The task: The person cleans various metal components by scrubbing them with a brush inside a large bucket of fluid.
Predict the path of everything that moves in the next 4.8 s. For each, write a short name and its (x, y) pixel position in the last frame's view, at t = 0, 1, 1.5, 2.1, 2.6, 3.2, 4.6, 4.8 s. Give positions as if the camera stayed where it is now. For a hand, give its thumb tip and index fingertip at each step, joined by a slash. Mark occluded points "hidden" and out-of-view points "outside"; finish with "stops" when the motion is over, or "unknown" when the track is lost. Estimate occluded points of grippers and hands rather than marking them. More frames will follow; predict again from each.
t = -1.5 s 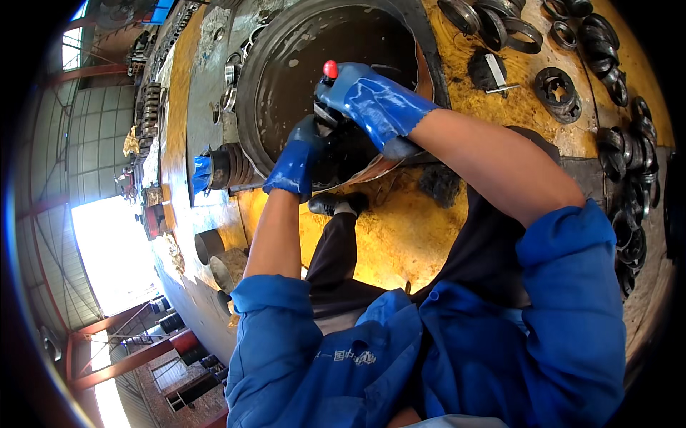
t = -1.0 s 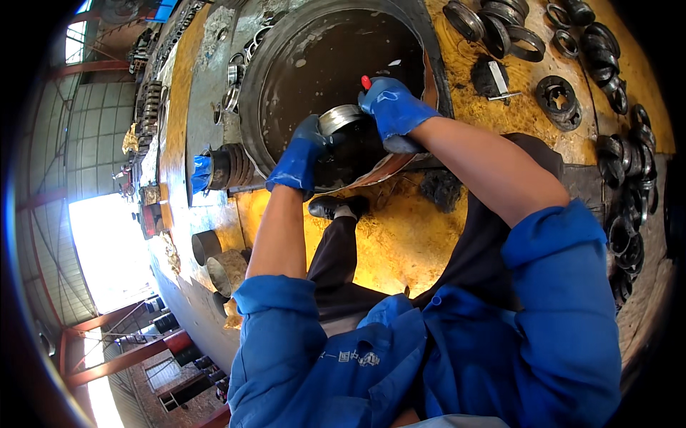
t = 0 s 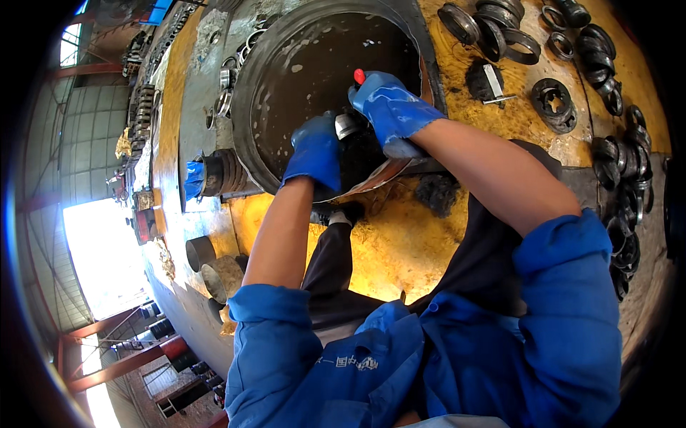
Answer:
paintbrush with red-tipped black handle: (359, 80) (317, 111) (359, 85) (356, 85) (320, 105) (322, 111) (297, 115) (311, 106)
steel ring with notched inner flange: (349, 128) (327, 144) (339, 133) (337, 134) (334, 135) (326, 145) (320, 159) (325, 147)
left hand: (335, 138)/(329, 119) (335, 153)/(315, 132) (339, 150)/(322, 127) (338, 151)/(316, 124) (335, 152)/(311, 127) (331, 154)/(309, 128) (328, 165)/(308, 147) (329, 159)/(311, 139)
right hand: (354, 91)/(362, 90) (306, 108)/(318, 104) (348, 76)/(365, 80) (350, 99)/(359, 95) (310, 98)/(323, 94) (311, 106)/(324, 100) (291, 129)/(300, 122) (303, 108)/(313, 105)

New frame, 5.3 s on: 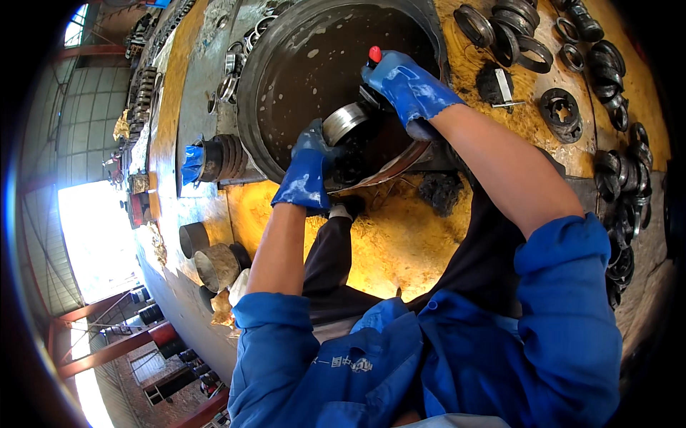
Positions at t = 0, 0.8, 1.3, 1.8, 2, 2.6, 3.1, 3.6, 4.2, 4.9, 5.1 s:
paintbrush with red-tipped black handle: (372, 79) (338, 80) (332, 75) (373, 81) (365, 76) (347, 79) (375, 79) (357, 86) (319, 150) (338, 139) (361, 131)
steel ring with notched inner flange: (347, 127) (337, 131) (337, 131) (343, 128) (344, 127) (342, 126) (345, 122) (336, 135) (324, 133) (339, 131) (347, 132)
left hand: (347, 150)/(326, 122) (342, 149)/(325, 129) (342, 145)/(327, 125) (344, 146)/(326, 124) (343, 147)/(324, 125) (346, 140)/(331, 117) (345, 134)/(342, 119) (312, 151)/(310, 148) (312, 148)/(313, 139) (306, 142)/(317, 136) (307, 143)/(316, 134)
right hand: (364, 69)/(377, 71) (338, 91)/(342, 84) (330, 86)/(335, 82) (371, 103)/(375, 99) (364, 90)/(369, 86) (341, 74)/(350, 74) (370, 89)/(376, 89) (348, 77)/(357, 80) (316, 156)/(307, 152) (339, 136)/(335, 135) (362, 122)/(357, 123)

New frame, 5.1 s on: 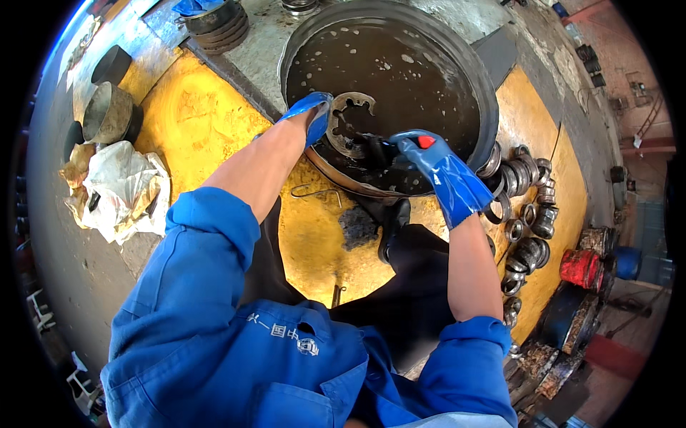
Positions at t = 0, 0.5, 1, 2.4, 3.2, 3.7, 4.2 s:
paintbrush with red-tipped black handle: (390, 147) (377, 100) (378, 153) (416, 126) (416, 135) (358, 105) (392, 143)
left hand: (315, 97)/(329, 99) (317, 98)/(331, 102) (332, 107)/(341, 110) (324, 100)/(338, 101) (316, 100)/(329, 100) (318, 121)/(320, 110) (311, 102)/(322, 93)
right hand: (401, 143)/(393, 138) (376, 109)/(372, 98) (387, 162)/(374, 155) (425, 116)/(425, 114) (420, 131)/(418, 126) (360, 115)/(354, 102) (404, 151)/(395, 141)

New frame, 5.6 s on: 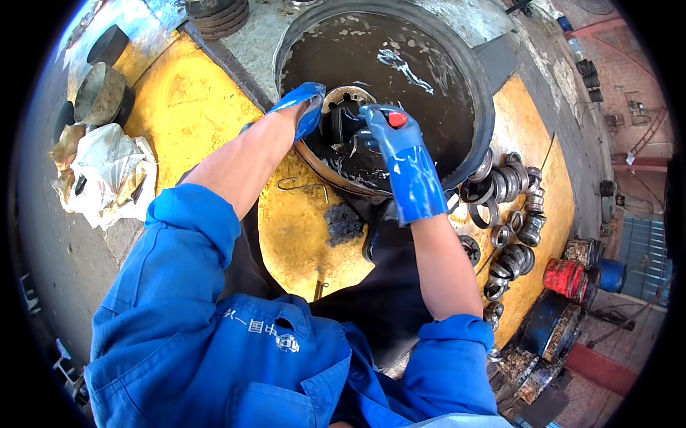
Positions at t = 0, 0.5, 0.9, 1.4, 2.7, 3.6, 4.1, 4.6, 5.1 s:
paintbrush with red-tipped black handle: (362, 122) (401, 111) (369, 109) (393, 142) (433, 122) (421, 149) (410, 119) (385, 109) (391, 122)
steel ring with notched inner flange: (347, 116) (351, 117) (352, 122) (361, 123) (378, 132) (372, 127) (371, 129) (362, 125) (365, 127)
left hand: (303, 100)/(311, 89) (309, 106)/(314, 93) (326, 91)/(342, 96) (349, 90)/(358, 102) (358, 134)/(378, 112) (351, 132)/(366, 106) (343, 132)/(350, 99) (333, 135)/(330, 120) (344, 120)/(348, 126)
right hand: (367, 112)/(365, 112) (405, 101)/(405, 100) (370, 115)/(367, 105) (404, 151)/(398, 141) (452, 112)/(446, 110) (431, 139)/(429, 138) (410, 117)/(411, 110) (379, 112)/(376, 104) (381, 117)/(382, 111)

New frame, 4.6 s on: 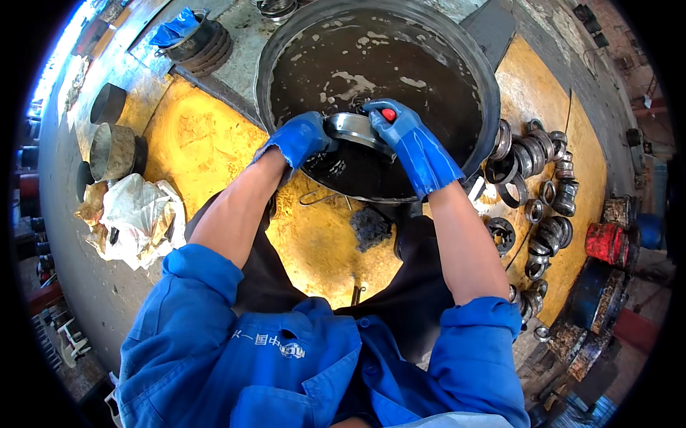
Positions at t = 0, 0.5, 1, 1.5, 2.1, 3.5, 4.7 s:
paintbrush with red-tipped black handle: (377, 111) (387, 123) (399, 117) (409, 113) (409, 89) (397, 98) (405, 100)
steel ring with notched inner flange: (358, 133) (362, 134) (367, 134) (372, 130) (356, 127) (335, 129) (341, 128)
left hand: (332, 149)/(328, 134) (339, 132)/(346, 136) (355, 132)/(370, 128) (363, 114)/(376, 114) (352, 123)/(363, 117) (309, 108)/(323, 107) (325, 106)/(334, 109)
right hand: (371, 116)/(367, 107) (374, 120)/(375, 114) (391, 108)/(390, 107) (416, 95)/(410, 100) (443, 77)/(425, 81) (423, 81)/(412, 86) (426, 80)/(417, 89)

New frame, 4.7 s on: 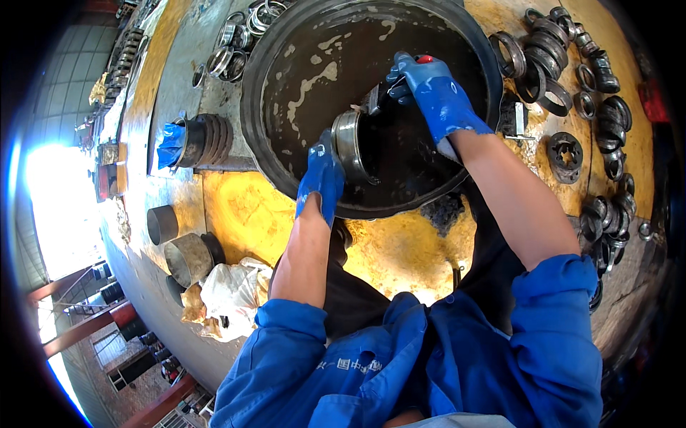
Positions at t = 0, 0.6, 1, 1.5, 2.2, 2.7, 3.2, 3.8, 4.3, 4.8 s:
paintbrush with red-tipped black handle: (388, 90) (376, 90) (388, 93) (356, 134) (361, 115) (352, 144) (360, 127) (353, 140) (363, 158) (356, 142)
steel ring with notched inner flange: (354, 148) (353, 146) (345, 147) (340, 156) (344, 150) (351, 148) (346, 149) (349, 149) (351, 147) (356, 148)
left hand: (326, 140)/(337, 134) (315, 142)/(333, 131) (303, 149)/(319, 136) (304, 142)/(319, 132) (308, 136)/(325, 133) (307, 137)/(329, 132) (305, 137)/(326, 133) (307, 139)/(324, 136) (306, 137)/(322, 130) (323, 130)/(334, 128)
right hand: (391, 58)/(391, 71) (351, 79)/(364, 90) (381, 85)/(385, 87) (363, 140)/(344, 139) (368, 126)/(351, 123) (366, 163)/(350, 161) (362, 111)/(359, 116) (353, 152)/(343, 153) (380, 166)/(364, 168) (369, 154)/(357, 145)

